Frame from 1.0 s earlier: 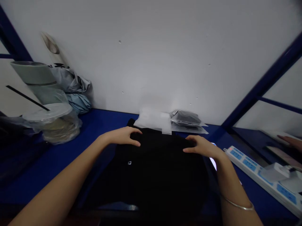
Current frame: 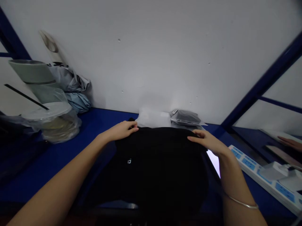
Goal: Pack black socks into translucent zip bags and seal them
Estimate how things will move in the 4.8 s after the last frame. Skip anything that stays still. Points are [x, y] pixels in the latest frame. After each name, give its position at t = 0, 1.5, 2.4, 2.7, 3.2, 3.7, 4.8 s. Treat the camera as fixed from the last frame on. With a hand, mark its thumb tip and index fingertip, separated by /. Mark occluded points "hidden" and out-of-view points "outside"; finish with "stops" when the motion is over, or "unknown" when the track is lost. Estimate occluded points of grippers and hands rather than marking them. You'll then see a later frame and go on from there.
black sock: [163, 154] [160, 143] [157, 142] [156, 142] [155, 142] [155, 140] [172, 126]
left hand: [139, 129]/[135, 132] [158, 144]/[157, 145] [152, 136]/[154, 135] [152, 131]/[154, 134] [151, 131]/[152, 129] [150, 130]/[154, 128] [141, 129]/[144, 124]
right hand: [188, 138]/[193, 140] [165, 145]/[168, 141] [175, 143]/[158, 133] [170, 152]/[148, 143] [166, 149]/[156, 143] [160, 146]/[150, 140] [174, 132]/[180, 117]

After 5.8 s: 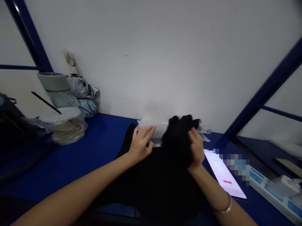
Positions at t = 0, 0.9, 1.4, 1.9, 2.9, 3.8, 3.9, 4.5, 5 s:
black sock: [179, 139] [166, 138] [159, 137] [161, 135] [163, 136] [164, 136] stops
translucent zip bag: [155, 132] [166, 136] [161, 136] [163, 134] [164, 136] stops
left hand: [149, 137]/[155, 126] [156, 156]/[174, 144] [145, 136]/[154, 133] [151, 141]/[154, 134] [155, 145]/[156, 143] [156, 145]/[157, 147] [156, 145]/[157, 147] [157, 145]/[156, 147] [157, 145]/[155, 149]

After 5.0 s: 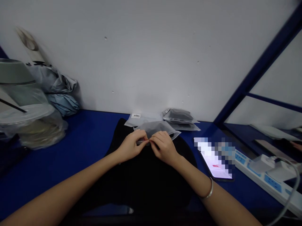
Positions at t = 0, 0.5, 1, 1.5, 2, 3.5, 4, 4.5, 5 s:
black sock: [156, 129] [155, 129] [153, 128] [154, 127] [153, 128] [150, 128] stops
translucent zip bag: [157, 129] [156, 128] [155, 128] [156, 128] [155, 128] [151, 128] stops
left hand: [148, 140]/[146, 144] [147, 135]/[146, 136] [144, 136]/[141, 141] [144, 136]/[143, 137] [142, 137]/[142, 140] [144, 136]/[146, 133] [143, 137]/[147, 135] [145, 139]/[148, 137] [145, 139]/[148, 137]
right hand: [152, 141]/[150, 144] [154, 137]/[152, 138] [151, 137]/[149, 138] [153, 137]/[151, 138] [152, 137]/[150, 138] [153, 137]/[150, 136] [153, 137]/[150, 136] [153, 138]/[149, 137] [152, 138]/[148, 138]

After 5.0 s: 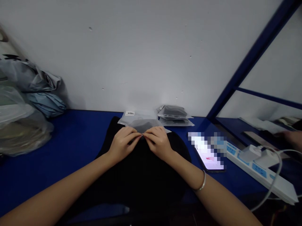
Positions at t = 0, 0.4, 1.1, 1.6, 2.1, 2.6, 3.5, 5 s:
translucent zip bag: [145, 126] [145, 126] [145, 125] [145, 126] [145, 126] [146, 126] [145, 126] [138, 127]
left hand: [139, 137]/[142, 135] [140, 137]/[141, 136] [139, 135]/[141, 135] [138, 136]/[140, 138] [139, 135]/[140, 135] [139, 137]/[139, 141] [134, 131]/[130, 138] [138, 135]/[140, 134]
right hand: [145, 136]/[142, 136] [146, 136]/[142, 136] [146, 136]/[143, 136] [145, 137]/[142, 137] [147, 136]/[144, 136] [145, 137]/[142, 138] [148, 133]/[147, 132] [148, 136]/[145, 135]

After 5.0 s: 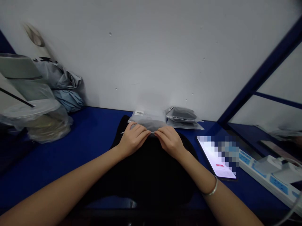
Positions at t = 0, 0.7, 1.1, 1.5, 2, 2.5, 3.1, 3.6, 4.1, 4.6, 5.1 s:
translucent zip bag: [149, 126] [148, 126] [147, 126] [146, 125] [144, 124] [143, 123] [143, 123] [143, 123] [144, 124] stops
left hand: [148, 134]/[150, 133] [150, 134]/[153, 133] [148, 134]/[152, 135] [145, 131]/[147, 133] [150, 136]/[153, 135] [148, 134]/[151, 133] [147, 134]/[150, 136] [146, 136]/[150, 139] [146, 131]/[146, 133] [147, 131]/[147, 132] [147, 131]/[145, 137]
right hand: [157, 135]/[154, 134] [157, 135]/[154, 134] [156, 135]/[153, 135] [155, 134]/[154, 133] [156, 136]/[154, 137] [157, 136]/[154, 136] [154, 137]/[152, 137] [154, 139]/[152, 140] [158, 136]/[156, 135] stops

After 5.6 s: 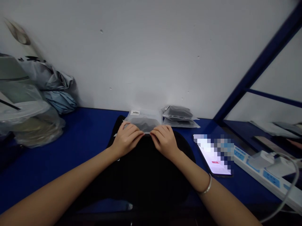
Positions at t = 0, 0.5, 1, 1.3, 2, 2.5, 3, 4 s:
black sock: [143, 124] [142, 124] [142, 125] [143, 125] [183, 108] [182, 106] [180, 104] [180, 104]
translucent zip bag: [142, 124] [141, 124] [140, 124] [142, 124] [183, 107] [182, 105] [180, 103] [180, 103]
black sock: [153, 169] [153, 169] [153, 169] [153, 169] [153, 169] [153, 169] [153, 169] [151, 156]
left hand: [142, 133]/[143, 133] [143, 134]/[144, 135] [145, 135]/[146, 135] [142, 133]/[142, 134] [147, 144]/[152, 142] [146, 143]/[152, 142] [149, 152]/[148, 151] [137, 149]/[134, 155]
right hand: [152, 134]/[150, 134] [152, 134]/[149, 135] [151, 136]/[148, 137] [152, 133]/[151, 133] [187, 117]/[182, 108] [188, 116]/[187, 111] [179, 116]/[181, 111] [163, 144]/[163, 147]

